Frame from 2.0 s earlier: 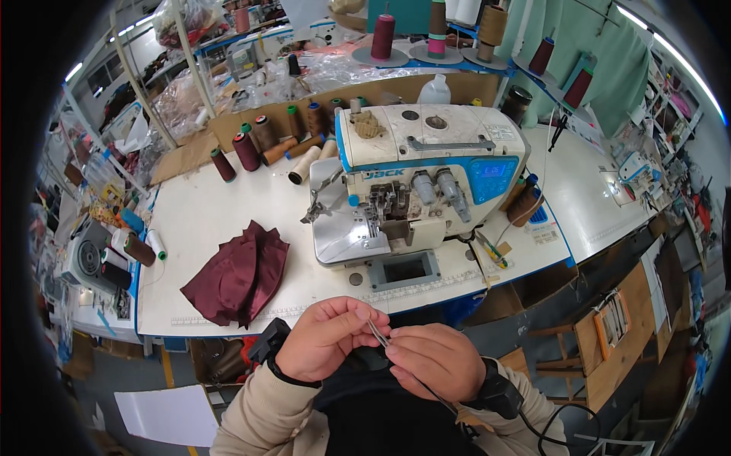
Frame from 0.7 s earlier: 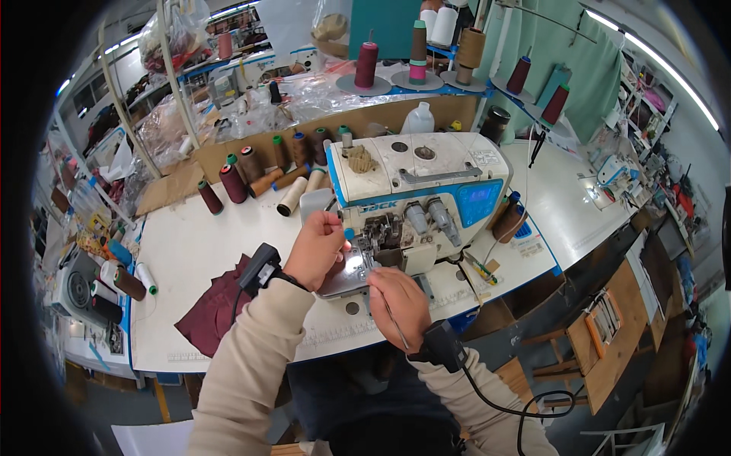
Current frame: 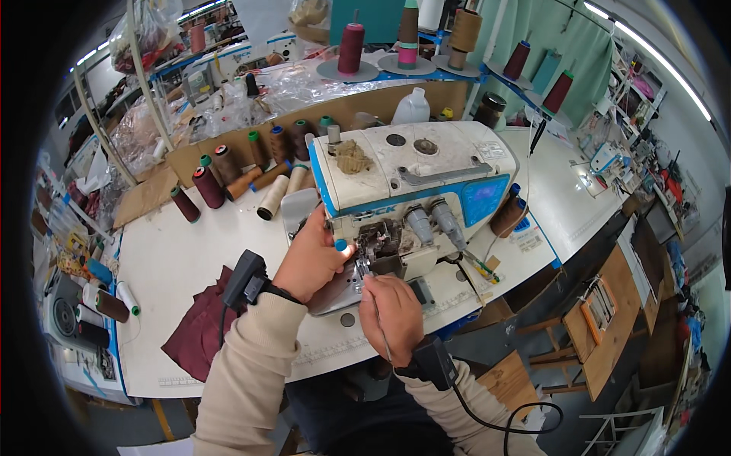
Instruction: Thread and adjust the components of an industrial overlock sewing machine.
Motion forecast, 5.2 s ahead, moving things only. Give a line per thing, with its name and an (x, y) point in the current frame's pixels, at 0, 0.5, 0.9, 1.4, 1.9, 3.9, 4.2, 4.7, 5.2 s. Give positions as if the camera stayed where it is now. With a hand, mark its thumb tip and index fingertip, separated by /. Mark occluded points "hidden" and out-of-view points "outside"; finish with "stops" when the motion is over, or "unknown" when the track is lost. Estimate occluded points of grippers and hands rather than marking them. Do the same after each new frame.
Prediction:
metal tweezers: (378, 316) (376, 312) (376, 313) (376, 311) (376, 310) (410, 368) (418, 361) (414, 353) (406, 353)
left hand: (355, 250)/(344, 208) (355, 246)/(344, 210) (359, 246)/(346, 211) (354, 249)/(343, 209) (360, 247)/(352, 215) (356, 250)/(352, 210) (357, 245)/(355, 217) (346, 244)/(338, 213) (309, 251)/(296, 226)
right hand: (368, 295)/(369, 279) (367, 295)/(368, 278) (367, 296)/(368, 280) (367, 295)/(368, 280) (367, 294)/(368, 277) (386, 349)/(390, 332) (388, 339)/(387, 327) (384, 333)/(381, 318) (375, 344)/(371, 326)

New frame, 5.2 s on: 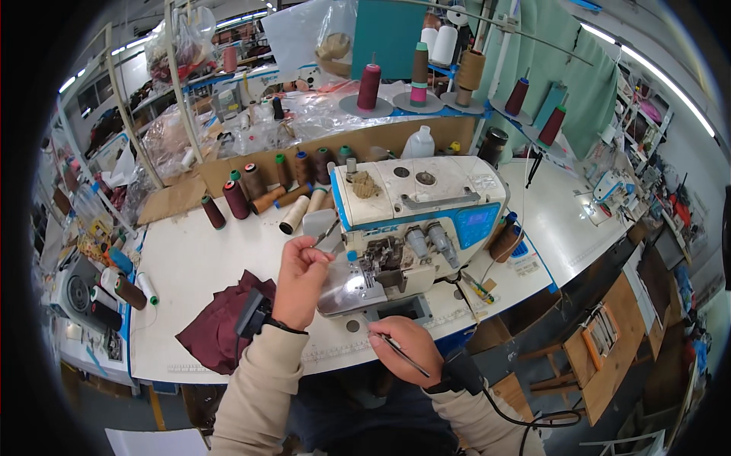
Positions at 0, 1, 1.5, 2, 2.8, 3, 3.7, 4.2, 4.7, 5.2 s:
metal tweezers: (401, 353) (421, 377) (448, 384) (437, 381) (320, 337) (313, 339) (302, 350) (300, 333) (341, 309) (343, 323)
metal presser foot arm: (324, 235) (324, 235) (324, 235) (324, 235) (324, 235) (313, 215) (355, 266) (358, 273) (363, 276) (364, 276)
left hand: (325, 261)/(315, 239) (320, 305)/(312, 298) (349, 314)/(337, 289) (319, 273)/(304, 290) (292, 250)/(286, 245) (294, 222)/(292, 199) (339, 253)/(333, 247) (339, 261)/(341, 243) (340, 264)/(347, 252) (330, 163)/(336, 168)
right hand: (375, 344)/(373, 328) (405, 375)/(406, 362) (430, 379)/(430, 371) (409, 370)/(400, 361) (329, 337)/(321, 304) (323, 337)/(318, 304) (316, 347)/(314, 311) (312, 332)/(311, 297) (321, 310)/(333, 268) (331, 289)/(346, 268)

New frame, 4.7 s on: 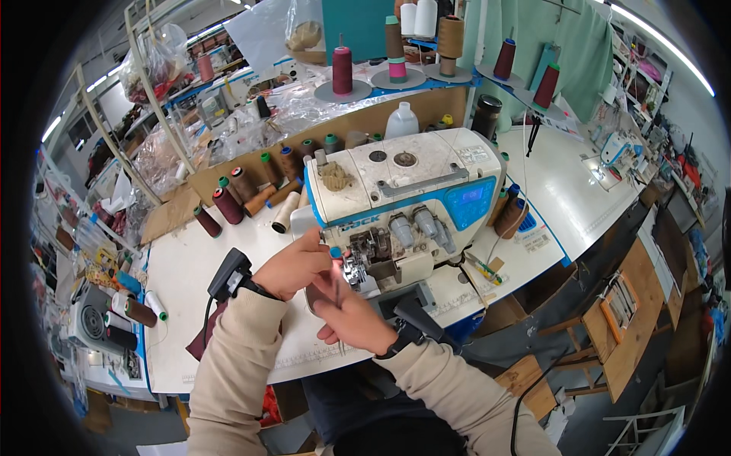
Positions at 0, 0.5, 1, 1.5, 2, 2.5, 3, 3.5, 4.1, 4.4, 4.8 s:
metal tweezers: (338, 306) (341, 321) (342, 323) (544, 284) (559, 146) (552, 142) (552, 141) (551, 136) (548, 133) (527, 148) (527, 148)
left hand: (331, 260)/(338, 245) (312, 154)/(320, 159) (306, 152)/(314, 160) (333, 304)/(325, 280) (327, 302)/(324, 282) (327, 307)/(325, 286) (327, 308)/(324, 287) (327, 310)/(325, 288) (327, 310)/(324, 289) (330, 308)/(327, 286) (334, 306)/(328, 281)
right hand: (315, 310)/(326, 263) (322, 288)/(340, 263) (330, 280)/(345, 263) (532, 260)/(507, 262) (557, 147)/(555, 143) (549, 143)/(549, 139) (551, 144)/(552, 139) (551, 144)/(553, 138) (549, 142)/(550, 136) (537, 137)/(543, 136) (556, 201)/(552, 195)

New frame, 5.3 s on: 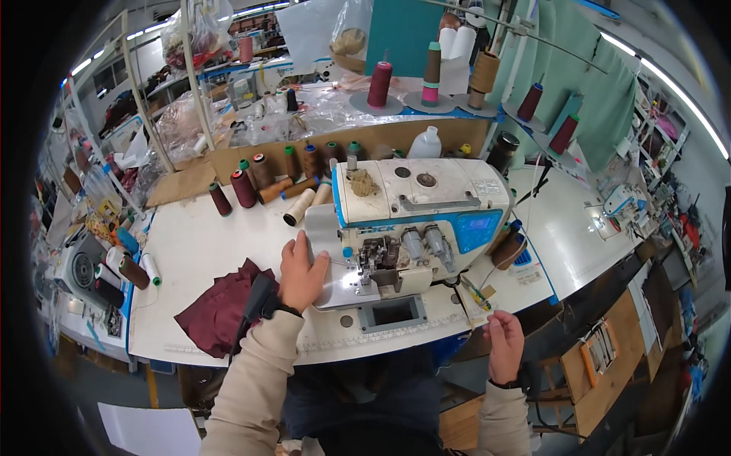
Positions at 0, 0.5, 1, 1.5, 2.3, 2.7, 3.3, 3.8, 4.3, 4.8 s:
left hand: (325, 256)/(300, 235) (327, 258)/(308, 234) (326, 260)/(309, 236) (326, 256)/(308, 235) (330, 257)/(304, 236) (321, 253)/(304, 236) (315, 267)/(305, 280) (309, 271)/(306, 270) (305, 289)/(313, 279) (321, 261)/(311, 273)
right hand: (492, 322)/(493, 314) (487, 245)/(497, 235) (487, 238)/(493, 228) (538, 272)/(550, 270) (524, 271)/(534, 272) stops

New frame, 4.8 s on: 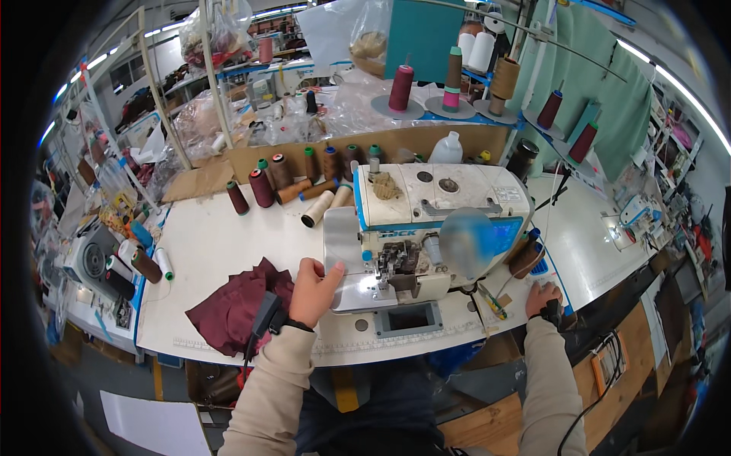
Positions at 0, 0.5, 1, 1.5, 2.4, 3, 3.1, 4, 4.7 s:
left hand: (338, 264)/(326, 275) (341, 263)/(339, 262) stops

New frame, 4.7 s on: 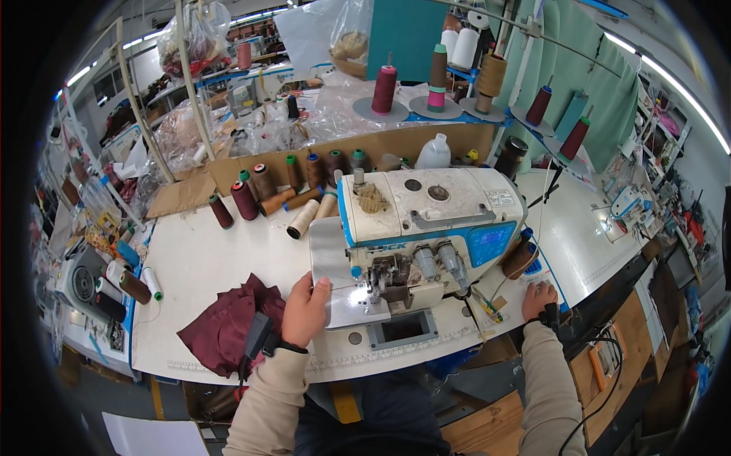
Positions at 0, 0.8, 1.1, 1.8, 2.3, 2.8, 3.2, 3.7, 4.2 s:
yellow-green thread snips: (487, 306) (488, 304) (484, 300) (445, 340) (374, 289) (432, 320) (500, 346) (498, 312) (499, 300)
thin maroon thread: (340, 288) (337, 293) (337, 296) (339, 298) (344, 306) (348, 358) hidden hidden hidden
left hand: (324, 279)/(327, 279) (309, 299)/(304, 309) (314, 313)/(309, 315) (315, 307)/(312, 314) (329, 328)/(324, 333) (353, 361)/(346, 360) (402, 332)/(400, 330) (413, 360)/(415, 343) (377, 374)/(376, 355)
right hand: (532, 285)/(543, 283) (497, 310)/(501, 302) (486, 312)/(489, 303) (452, 348)/(454, 330) (380, 311)/(374, 293) (438, 330)/(434, 313) (501, 354)/(504, 340) (505, 327)/(504, 312) (436, 375)/(434, 365)

